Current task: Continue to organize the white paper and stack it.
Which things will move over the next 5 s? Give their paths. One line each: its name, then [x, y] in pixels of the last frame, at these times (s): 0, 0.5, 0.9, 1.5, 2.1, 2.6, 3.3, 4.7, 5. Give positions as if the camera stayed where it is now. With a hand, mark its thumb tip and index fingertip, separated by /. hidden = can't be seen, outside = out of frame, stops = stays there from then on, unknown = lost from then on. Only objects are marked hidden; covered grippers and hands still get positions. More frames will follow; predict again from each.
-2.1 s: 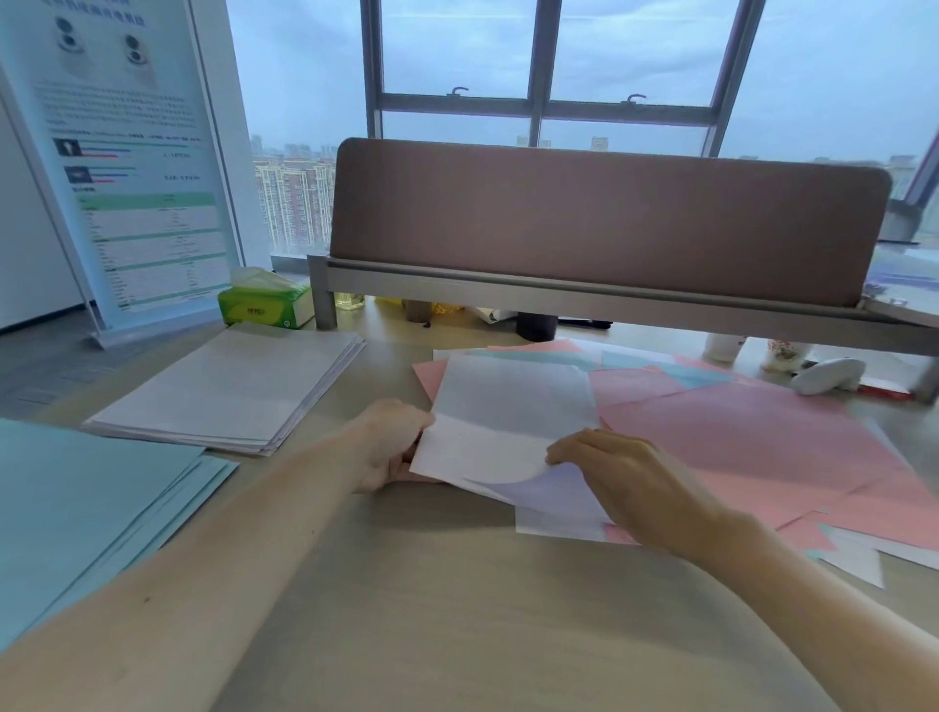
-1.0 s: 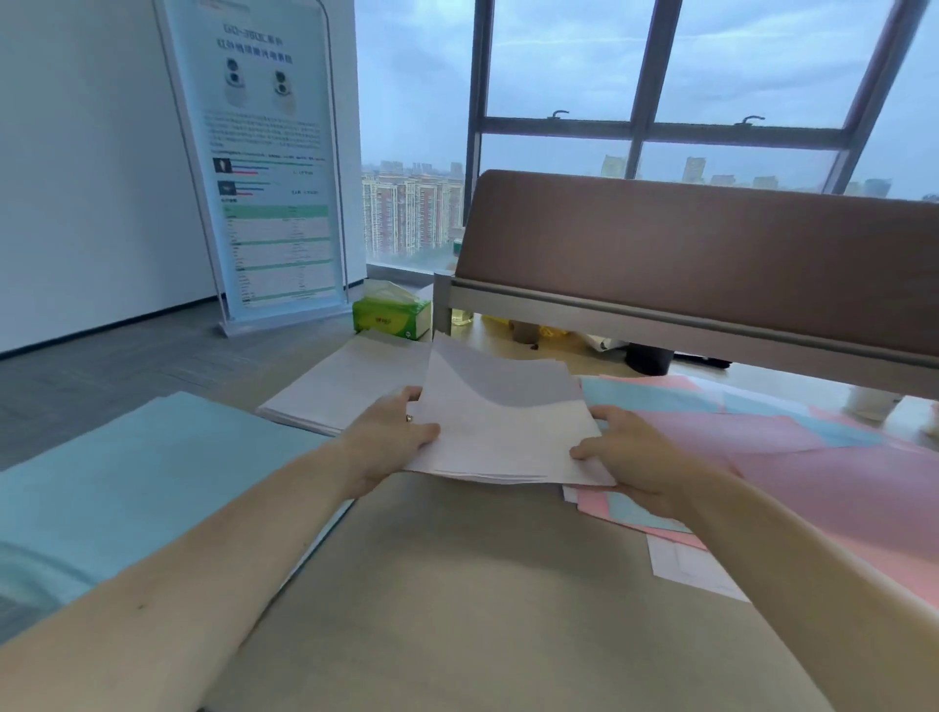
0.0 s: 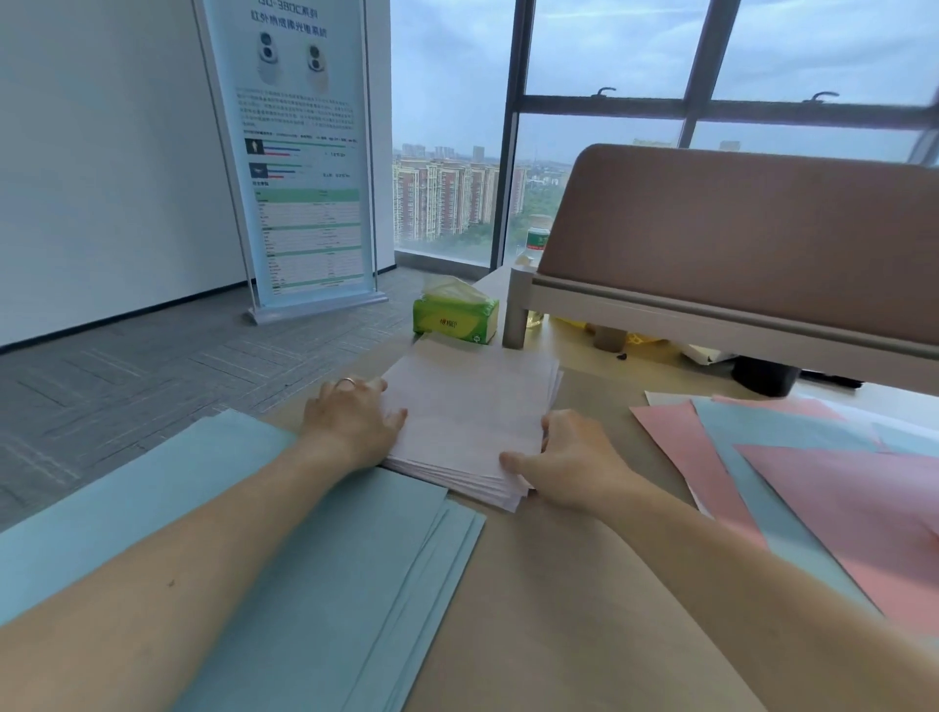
first bunch of white sheets: [469, 408] [476, 408] [442, 401] stops
first bunch of pink sheets: [858, 514] [858, 514] [858, 514] [858, 514] outside outside outside hidden hidden
left hand: [402, 406]/[378, 387] [440, 410]/[406, 372] [786, 481]/[735, 433] outside/[913, 565] outside outside outside outside outside
right hand: [501, 459]/[523, 453] [503, 446]/[533, 454] [833, 509]/[853, 475] outside outside outside outside outside unknown

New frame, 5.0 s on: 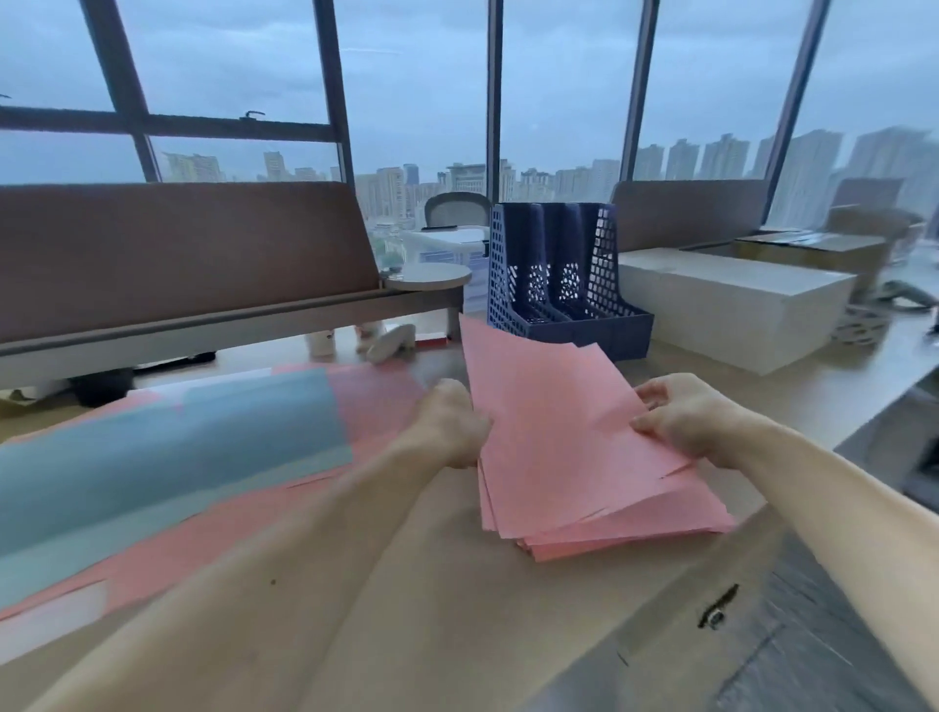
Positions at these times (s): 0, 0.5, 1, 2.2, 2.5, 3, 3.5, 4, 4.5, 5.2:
first bunch of pink sheets: [565, 433] [597, 456] [598, 459] [421, 422] stops
bunch of blue sheets: [176, 458] [176, 458] [176, 458] [170, 460] [172, 446] [259, 430] [266, 425] [241, 409] [205, 455] outside
left hand: [482, 420]/[476, 437] [529, 439]/[481, 414] [540, 440]/[495, 429] [46, 581]/[59, 534] [0, 531]/[36, 526] [190, 498]/[202, 481] [181, 489]/[212, 459] [82, 444]/[118, 428] [65, 456]/[86, 469] unknown
right hand: [636, 430]/[623, 415] [637, 448]/[660, 444] [625, 451]/[648, 441] [195, 507]/[191, 461] [174, 490]/[153, 478] [306, 449]/[307, 454] [268, 477]/[267, 458] [266, 390]/[286, 406] [220, 461]/[217, 452] outside

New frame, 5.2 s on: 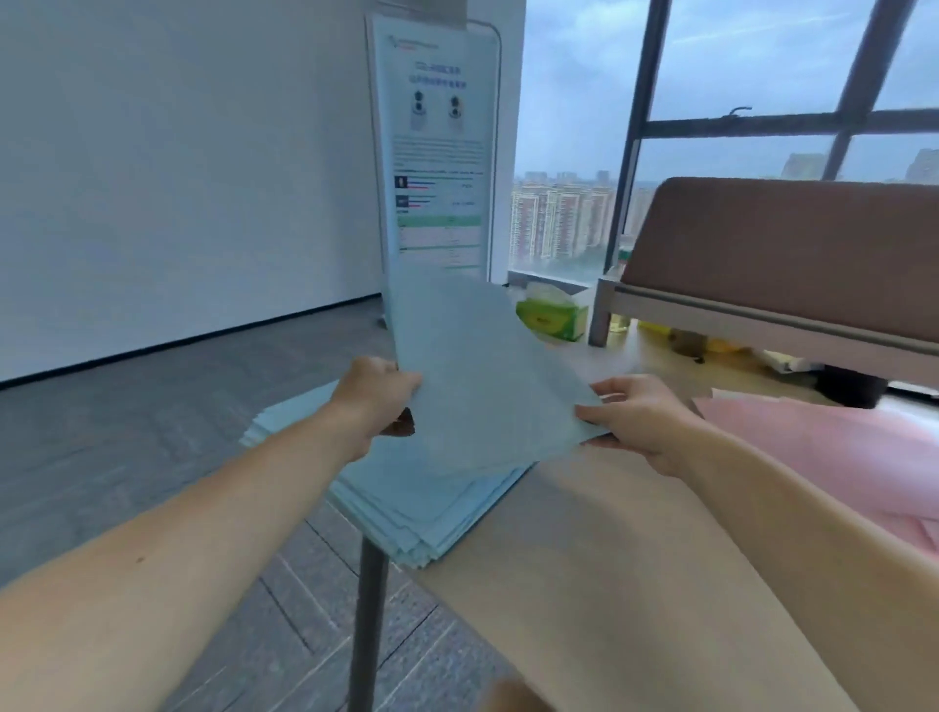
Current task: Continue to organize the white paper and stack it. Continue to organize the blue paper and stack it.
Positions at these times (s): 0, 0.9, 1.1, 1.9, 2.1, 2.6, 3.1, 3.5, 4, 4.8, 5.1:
bunch of blue sheets: [477, 382] [664, 472] stops
second bunch of pink sheets: [829, 448] [829, 448] [829, 448] outside outside outside outside outside outside outside outside
left hand: [421, 385]/[428, 394] [678, 475]/[655, 445] [857, 546]/[819, 480] [879, 514]/[916, 516] outside outside outside outside outside outside outside
right hand: [576, 411]/[582, 402] [748, 443]/[761, 451] outside outside outside outside outside outside outside outside outside

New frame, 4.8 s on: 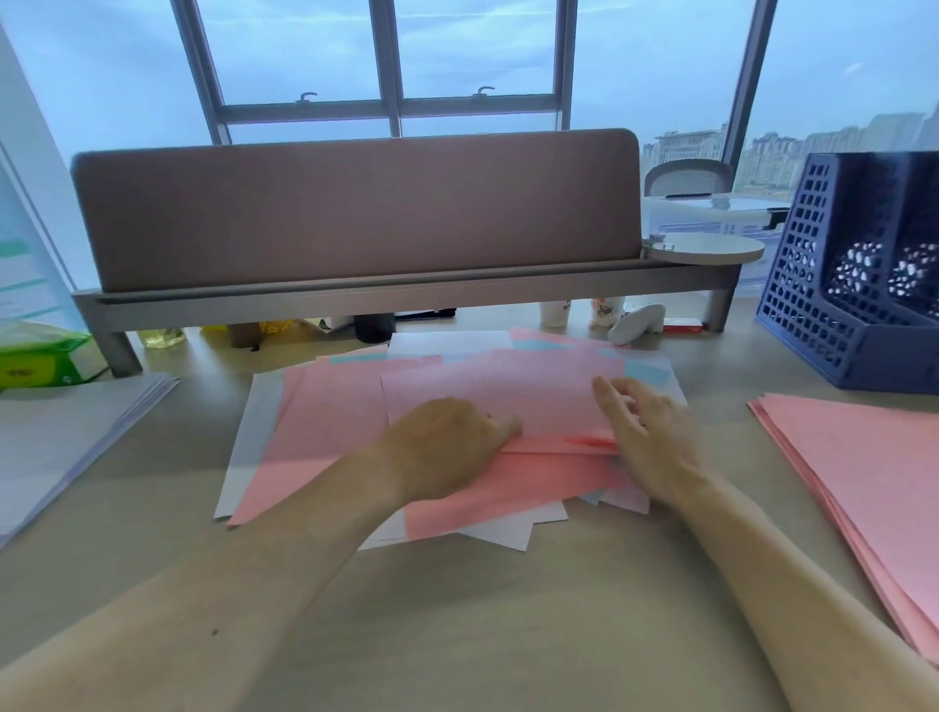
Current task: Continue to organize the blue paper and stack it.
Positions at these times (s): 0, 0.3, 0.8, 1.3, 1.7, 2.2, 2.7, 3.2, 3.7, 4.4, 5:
second bunch of pink sheets: [521, 399] [470, 426] [454, 433] [454, 433] [452, 436] [459, 434] [455, 432] [449, 432] [435, 410] [263, 435] [252, 438]
left hand: [471, 434]/[493, 436] [435, 470]/[440, 477] [426, 527]/[449, 481] [427, 526]/[441, 481] [425, 517]/[443, 483] [411, 520]/[465, 483] [394, 503]/[446, 469] [429, 525]/[457, 461] [404, 409]/[406, 412] [280, 517]/[305, 483] [287, 507]/[311, 473]
right hand: [592, 384]/[596, 387] [502, 510]/[503, 447] [497, 499]/[505, 463] [499, 462]/[507, 469] [496, 470]/[508, 471] [492, 510]/[501, 458] [490, 480]/[505, 465] [497, 464]/[505, 468] [490, 438]/[479, 431] [372, 476]/[374, 478] [352, 509]/[372, 478]

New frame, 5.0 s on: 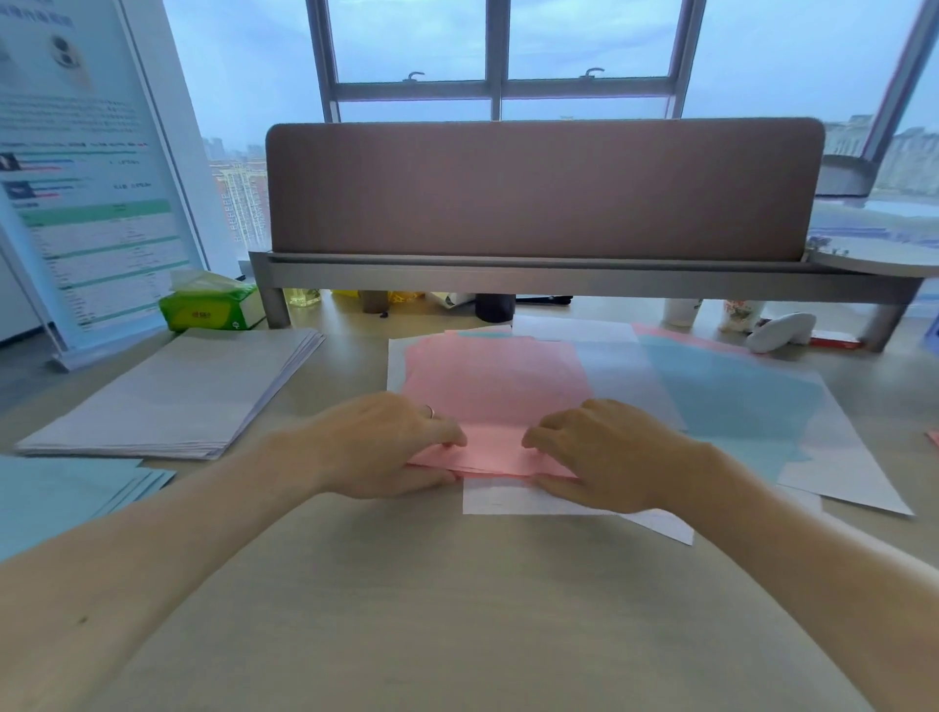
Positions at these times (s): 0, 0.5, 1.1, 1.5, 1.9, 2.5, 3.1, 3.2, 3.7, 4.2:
second bunch of pink sheets: [496, 396] [495, 393] [496, 393] [495, 387] [551, 391] [575, 410] [704, 464] [788, 456] outside outside
left hand: [460, 465]/[472, 437] [460, 462]/[463, 441] [454, 462]/[472, 438] [474, 467]/[468, 437] [425, 407]/[466, 409] [488, 391]/[495, 399] [664, 446]/[657, 422] [728, 443]/[736, 425] outside [745, 447]/[717, 409]
right hand: [524, 476]/[531, 451] [564, 444]/[545, 444] [528, 469]/[534, 450] [556, 452]/[548, 441] [652, 319]/[598, 386] [659, 423]/[650, 401] [812, 481]/[805, 466] outside outside outside/[938, 434]

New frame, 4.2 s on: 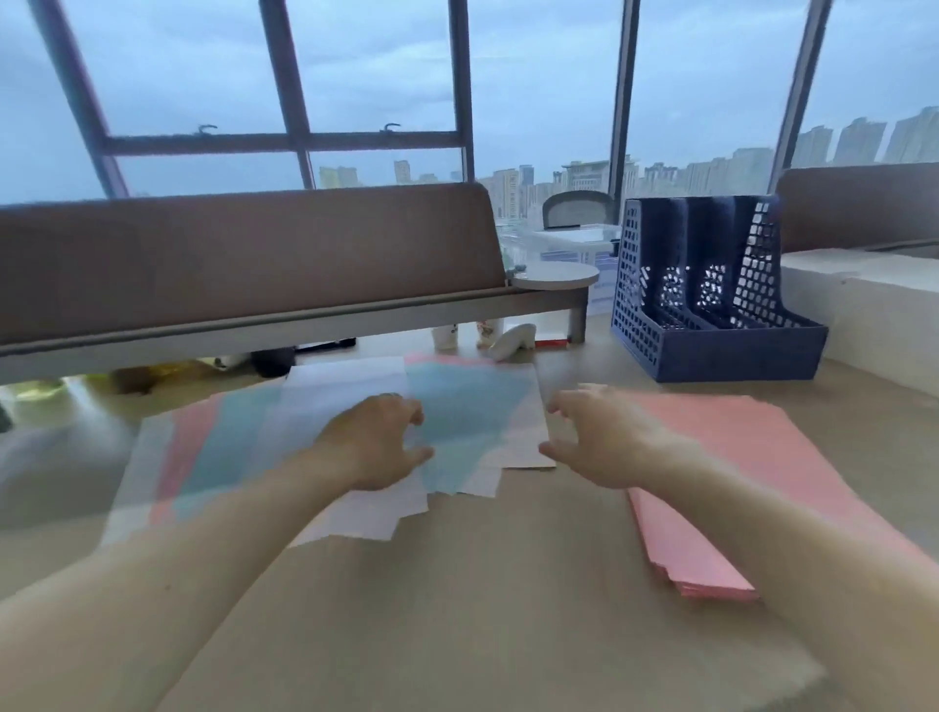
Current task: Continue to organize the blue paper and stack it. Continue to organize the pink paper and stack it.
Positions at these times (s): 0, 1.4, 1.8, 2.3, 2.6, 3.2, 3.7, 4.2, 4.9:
second bunch of white sheets: [326, 399] [357, 438] [352, 440] [347, 448] [347, 454] [346, 456] [346, 455] [304, 421] [176, 458]
left hand: [432, 447]/[421, 419] [301, 493]/[297, 444] [302, 491]/[287, 436] [291, 501]/[287, 464] [258, 555]/[273, 475] [231, 548]/[285, 491] [247, 528]/[282, 500] [152, 403]/[189, 447] outside
right hand: [541, 443]/[549, 404] [353, 450]/[366, 422] [359, 447]/[362, 427] [335, 505]/[349, 454] [335, 536]/[349, 466] [334, 527]/[354, 470] [331, 528]/[352, 472] [380, 376]/[376, 435] [137, 461]/[165, 453]

